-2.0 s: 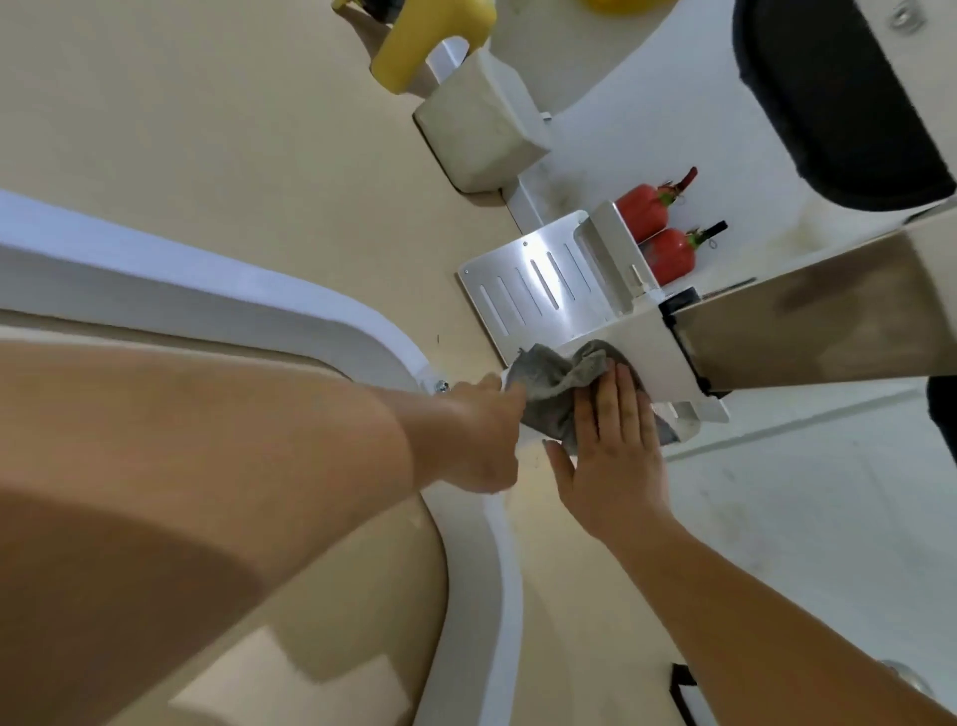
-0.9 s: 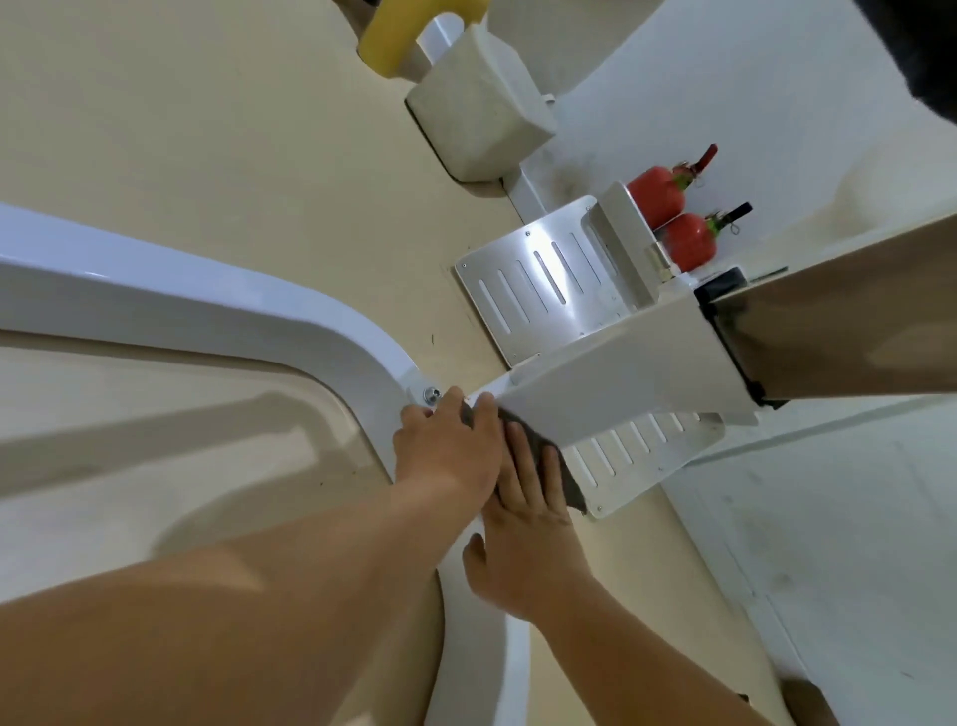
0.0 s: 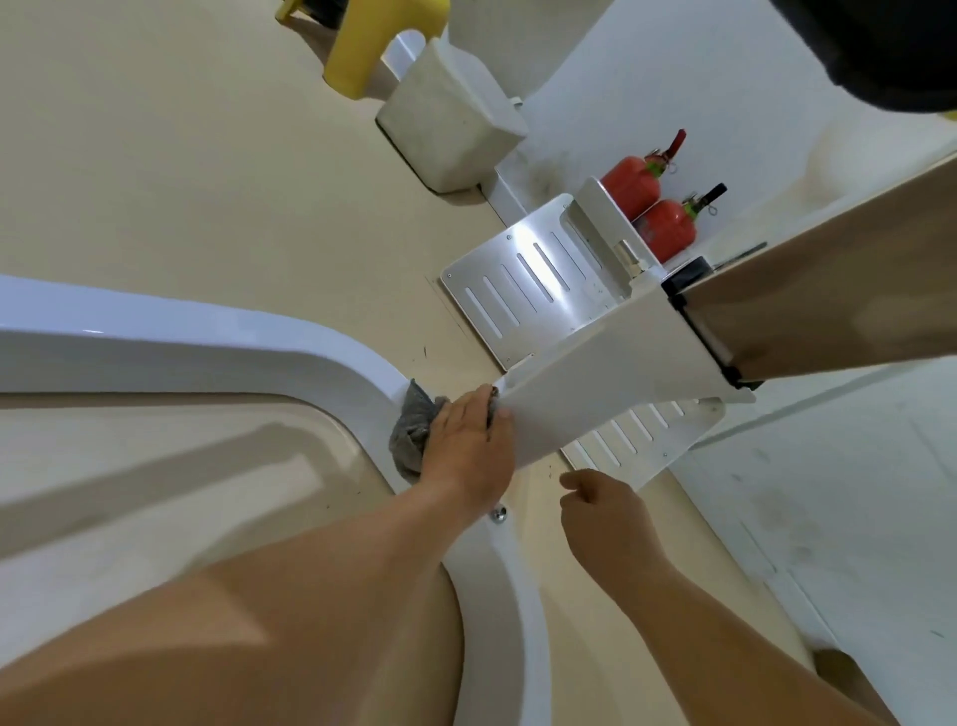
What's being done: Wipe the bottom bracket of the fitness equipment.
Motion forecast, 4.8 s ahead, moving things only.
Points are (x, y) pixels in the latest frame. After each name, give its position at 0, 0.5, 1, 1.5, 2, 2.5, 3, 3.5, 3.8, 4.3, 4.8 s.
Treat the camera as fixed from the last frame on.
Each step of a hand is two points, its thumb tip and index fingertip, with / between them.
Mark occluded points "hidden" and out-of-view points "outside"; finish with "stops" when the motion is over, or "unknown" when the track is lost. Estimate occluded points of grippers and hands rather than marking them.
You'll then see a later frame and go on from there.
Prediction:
gray towel: (422, 430) (456, 428) (326, 336) outside outside outside (237, 470) (382, 483) (299, 395) (166, 364) outside
left hand: (497, 404)/(492, 385) (444, 425)/(453, 436) (325, 342)/(336, 307) outside outside outside (136, 524)/(134, 439) (73, 530)/(93, 458) (53, 517)/(96, 449) outside outside
right hand: (583, 499)/(563, 470) (526, 515)/(509, 509) (421, 455)/(413, 441) (34, 368)/(84, 317) outside outside unknown

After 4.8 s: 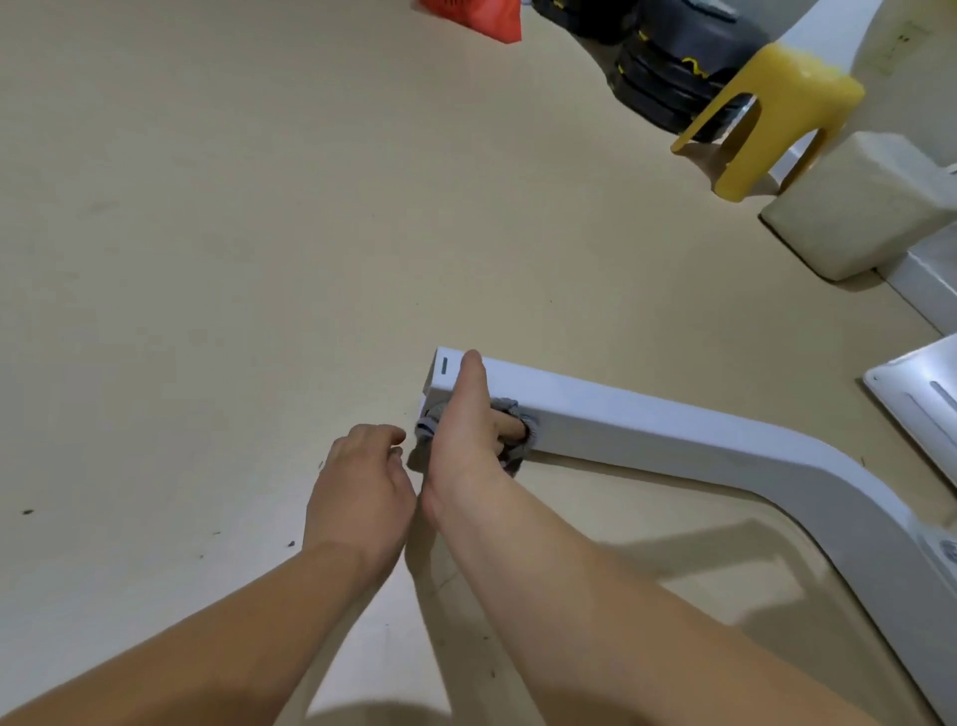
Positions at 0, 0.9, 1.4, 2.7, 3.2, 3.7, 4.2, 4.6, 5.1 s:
gray towel: (478, 428) (399, 427) (570, 378) (414, 334) (458, 331) (576, 361) (659, 383) (742, 410) (695, 405)
left hand: (384, 451)/(400, 432) (361, 463)/(379, 458) (398, 406)/(385, 400) (376, 382)/(356, 339) (376, 353)/(361, 341) (506, 311)/(497, 326) (582, 362)/(545, 377) (590, 358)/(540, 389) (586, 361)/(536, 391)
right hand: (479, 351)/(489, 409) (408, 395)/(409, 407) (483, 358)/(482, 337) (379, 316)/(394, 357) (468, 322)/(451, 367) (590, 357)/(596, 402) (677, 386)/(659, 406) (773, 410)/(757, 434) (734, 400)/(720, 433)

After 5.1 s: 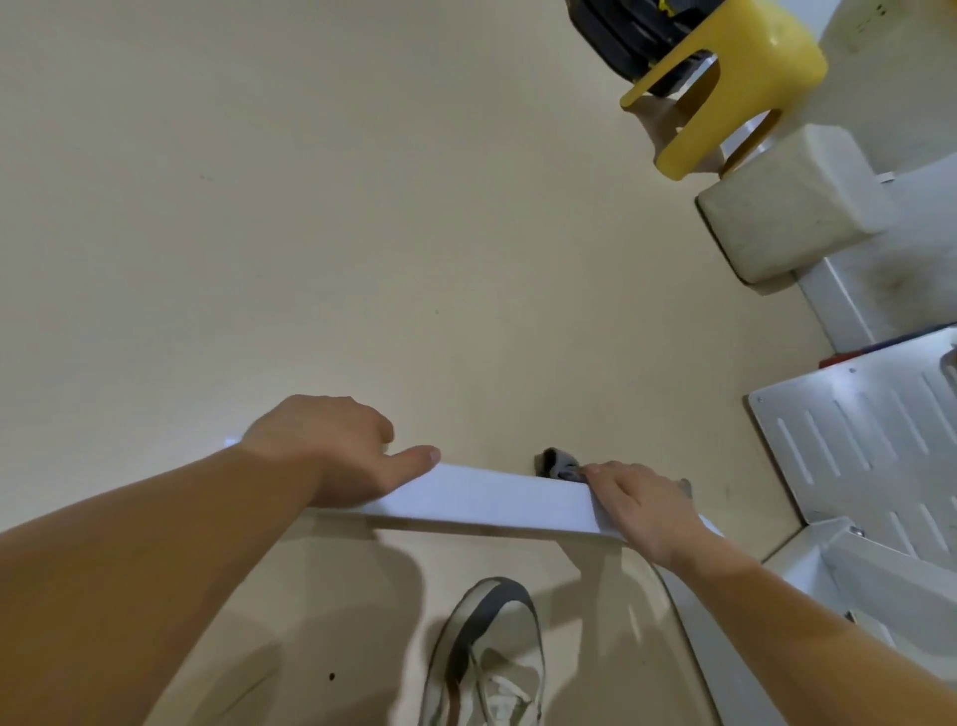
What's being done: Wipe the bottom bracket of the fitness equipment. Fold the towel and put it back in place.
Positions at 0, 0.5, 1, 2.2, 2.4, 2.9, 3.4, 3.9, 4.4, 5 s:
gray towel: (568, 469) (573, 469) (490, 459) (257, 433) (290, 455) (215, 407) hidden hidden hidden hidden
left hand: (436, 445)/(384, 460) (437, 445)/(386, 458) (429, 435)/(399, 432) (140, 494)/(186, 405) (72, 506)/(109, 397) (156, 454)/(194, 370) unknown
right hand: (603, 478)/(590, 495) (597, 466)/(592, 499) (507, 439)/(482, 482) (156, 497)/(195, 403) (278, 493)/(291, 421) (255, 426)/(246, 440) unknown

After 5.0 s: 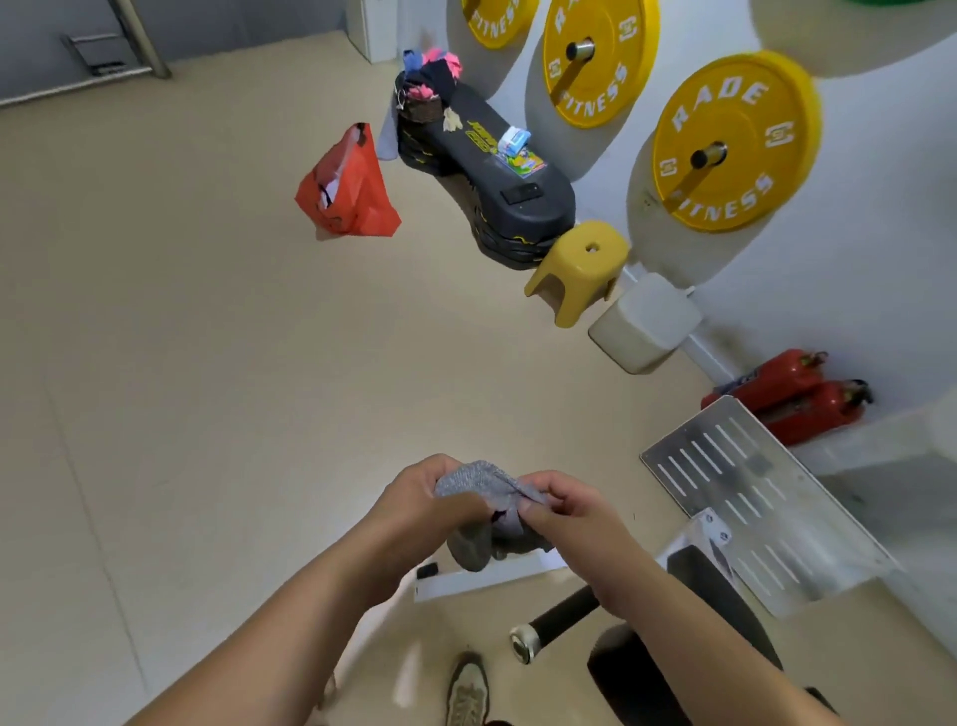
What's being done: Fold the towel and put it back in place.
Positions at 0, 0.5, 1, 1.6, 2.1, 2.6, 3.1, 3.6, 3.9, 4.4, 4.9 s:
gray towel: (490, 509) (423, 297) (567, 197) (612, 115) (642, 162) (676, 261) (663, 309) (663, 305) (659, 307) (651, 310) (657, 301)
left hand: (500, 515)/(484, 504) (394, 252)/(404, 245) (547, 132)/(541, 133) (602, 66)/(589, 73) (633, 127)/(633, 127) (679, 218)/(677, 223) (667, 269)/(662, 271) (648, 272)/(651, 272) (627, 279)/(633, 285) (641, 292)/(631, 288) (660, 277)/(657, 270)
right hand: (525, 508)/(512, 506) (490, 288)/(484, 302) (590, 201)/(599, 224) (662, 148)/(663, 157) (680, 191)/(676, 187) (717, 285)/(715, 283) (710, 318)/(709, 316) (698, 331)/(694, 320) (682, 338)/(673, 328) (668, 326)/(678, 321) (669, 320)/(672, 318)

